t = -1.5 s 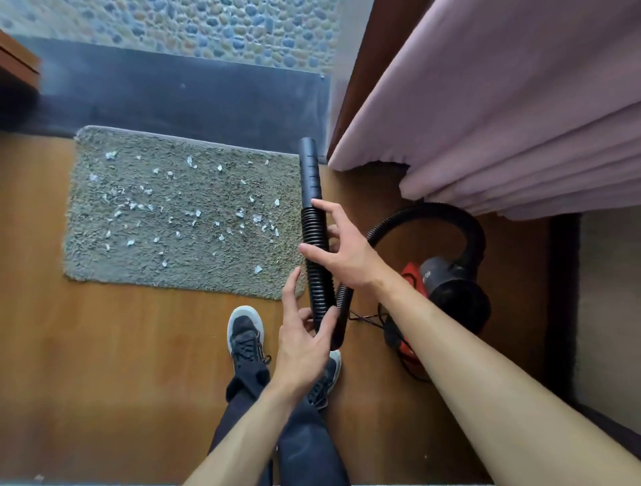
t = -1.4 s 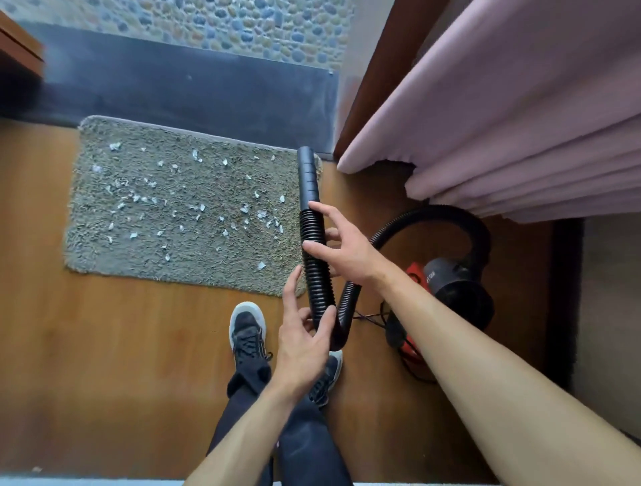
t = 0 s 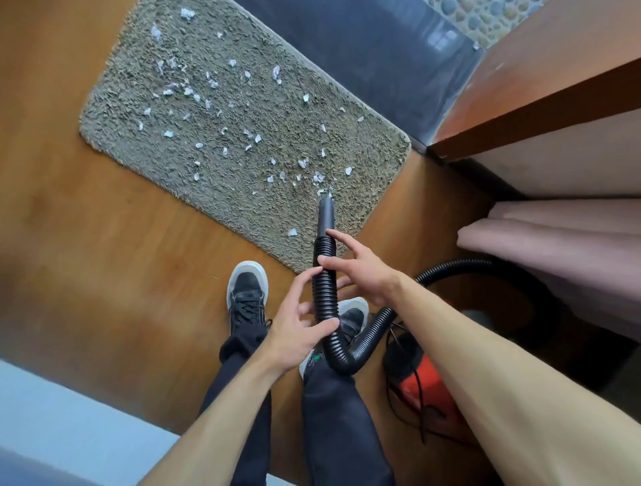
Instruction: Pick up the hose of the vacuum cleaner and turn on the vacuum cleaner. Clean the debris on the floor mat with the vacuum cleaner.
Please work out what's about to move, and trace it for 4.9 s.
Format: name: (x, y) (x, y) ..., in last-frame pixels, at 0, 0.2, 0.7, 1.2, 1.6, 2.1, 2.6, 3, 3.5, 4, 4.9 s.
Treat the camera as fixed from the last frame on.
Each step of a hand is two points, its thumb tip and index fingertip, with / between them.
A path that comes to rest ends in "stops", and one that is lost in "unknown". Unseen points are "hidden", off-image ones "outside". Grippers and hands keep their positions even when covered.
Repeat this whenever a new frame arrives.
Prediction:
black ribbed vacuum hose: (327, 311) (334, 313) (363, 352) (372, 367) (380, 373) (379, 364) (378, 364) (380, 361) (346, 333) (319, 329) (290, 311)
left hand: (339, 321)/(326, 269) (347, 322)/(337, 273) (366, 332)/(362, 287) (376, 346)/(375, 304) (386, 355)/(382, 310) (385, 348)/(384, 305) (383, 345)/(383, 303) (385, 348)/(385, 303) (359, 341)/(351, 294) (330, 336)/(320, 294) (296, 317)/(285, 275)
right hand: (318, 261)/(323, 232) (326, 264)/(328, 235) (410, 386)/(406, 384) (436, 431)/(432, 425) (441, 389)/(442, 407) (443, 374)/(438, 408) (436, 365)/(447, 366) (382, 282)/(389, 262) (337, 276)/(342, 246) (308, 278)/(309, 253) (280, 263)/(283, 244)

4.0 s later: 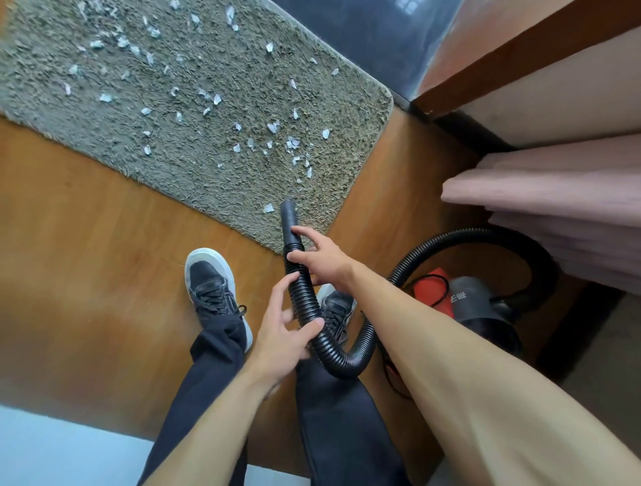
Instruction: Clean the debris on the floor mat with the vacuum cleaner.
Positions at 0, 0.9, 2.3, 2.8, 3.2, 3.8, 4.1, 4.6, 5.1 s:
black ribbed vacuum hose: (309, 313) (274, 296) (300, 256) (315, 250) (296, 261) (303, 276) (287, 285) (306, 271) (303, 255)
left hand: (322, 319)/(306, 272) (280, 302)/(264, 255) (307, 253)/(295, 211) (323, 249)/(315, 205) (305, 261)/(294, 218) (313, 278)/(297, 235) (298, 285)/(273, 245) (316, 273)/(299, 227) (311, 256)/(299, 209)
right hand: (291, 256)/(289, 228) (256, 243)/(259, 221) (288, 202)/(292, 181) (311, 197)/(315, 179) (287, 211)/(293, 190) (286, 228)/(288, 211) (258, 241)/(257, 222) (290, 224)/(292, 205) (294, 203)/(298, 182)

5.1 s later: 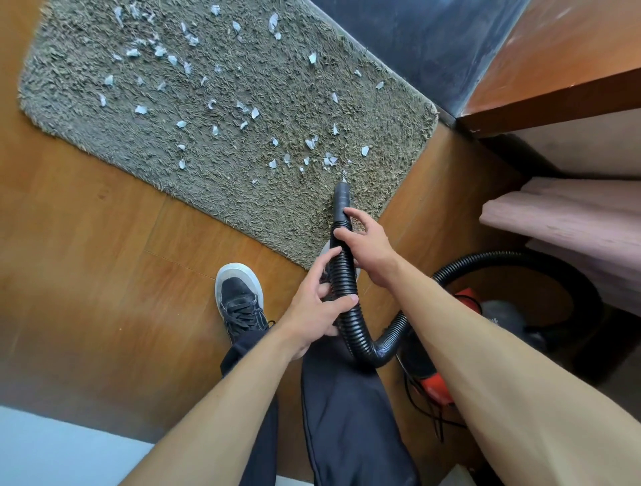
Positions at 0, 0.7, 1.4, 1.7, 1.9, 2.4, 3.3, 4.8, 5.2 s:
black ribbed vacuum hose: (346, 291) (343, 283) (312, 270) (334, 274) (346, 278) (314, 274) (304, 275) (342, 263) (316, 264)
left hand: (357, 297)/(346, 247) (351, 291)/(347, 241) (321, 278)/(307, 227) (343, 282)/(334, 231) (355, 287)/(350, 237) (323, 282)/(310, 232) (312, 283)/(296, 233) (349, 269)/(345, 219) (324, 270)/(312, 218)
right hand: (335, 232)/(339, 209) (339, 229)/(347, 206) (297, 214)/(302, 185) (326, 220)/(332, 192) (344, 224)/(355, 201) (297, 218)/(306, 189) (283, 220)/(289, 190) (340, 209)/(351, 184) (303, 207)/(311, 178)

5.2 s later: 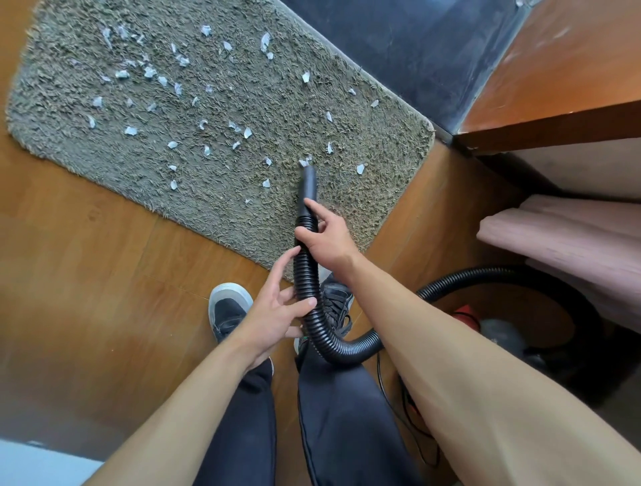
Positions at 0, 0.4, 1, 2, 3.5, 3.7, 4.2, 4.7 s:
black ribbed vacuum hose: (309, 292) (308, 279) (332, 263) (365, 287) (320, 239) (327, 236) (347, 234) (352, 213)
left hand: (316, 300)/(304, 247) (316, 287)/(300, 233) (343, 270)/(328, 218) (379, 297)/(379, 243) (329, 245)/(313, 192) (337, 242)/(321, 190) (357, 241)/(347, 189) (363, 221)/(354, 169)
right hand: (296, 232)/(304, 200) (286, 219)/(293, 187) (320, 204)/(327, 173) (367, 229)/(378, 206) (295, 179)/(306, 148) (305, 177)/(315, 147) (336, 175)/(346, 146) (343, 153)/(354, 124)

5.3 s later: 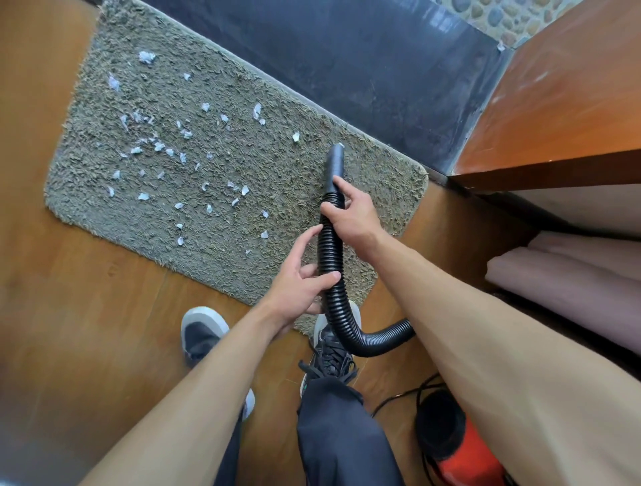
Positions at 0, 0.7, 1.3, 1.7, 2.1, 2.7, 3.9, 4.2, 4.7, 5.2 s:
black ribbed vacuum hose: (330, 267) (332, 256) (254, 248) (241, 292) (218, 324) (209, 333) (217, 345) (189, 354) (195, 334) (160, 304)
left hand: (338, 275)/(325, 225) (334, 267)/(326, 218) (253, 256)/(241, 208) (242, 302)/(235, 253) (220, 337)/(215, 286) (210, 345)/(202, 294) (213, 362)/(214, 308) (187, 370)/(185, 314) (189, 349)/(188, 294) (155, 316)/(147, 260)
right hand: (320, 206)/(332, 176) (329, 200)/(346, 174) (240, 190)/(259, 161) (242, 236)/(256, 205) (226, 270)/(243, 244) (211, 278)/(228, 246) (227, 289)/(249, 264) (197, 296)/(220, 271) (198, 277)/(222, 249) (158, 246)/(179, 214)

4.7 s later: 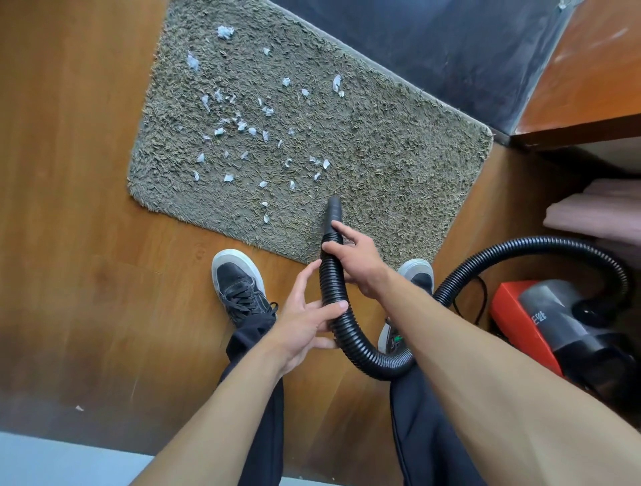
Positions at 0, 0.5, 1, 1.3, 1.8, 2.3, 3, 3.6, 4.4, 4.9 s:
black ribbed vacuum hose: (335, 296) (302, 272) (333, 277) (322, 272) (327, 264) (323, 270) (272, 294) (310, 317) (309, 320) (313, 308)
left hand: (349, 306)/(327, 260) (314, 281)/(290, 233) (346, 286)/(326, 238) (335, 280)/(314, 230) (340, 274)/(318, 224) (336, 280)/(316, 229) (281, 303)/(256, 260) (319, 331)/(303, 282) (318, 335)/(301, 290) (322, 321)/(305, 275)
right hand: (322, 246)/(330, 220) (285, 220)/(290, 190) (322, 227)/(329, 200) (310, 222)/(318, 193) (314, 215)/(318, 187) (314, 219)/(321, 191) (245, 246)/(249, 215) (299, 269)/(305, 240) (297, 275)/(302, 245) (305, 262)/(316, 234)

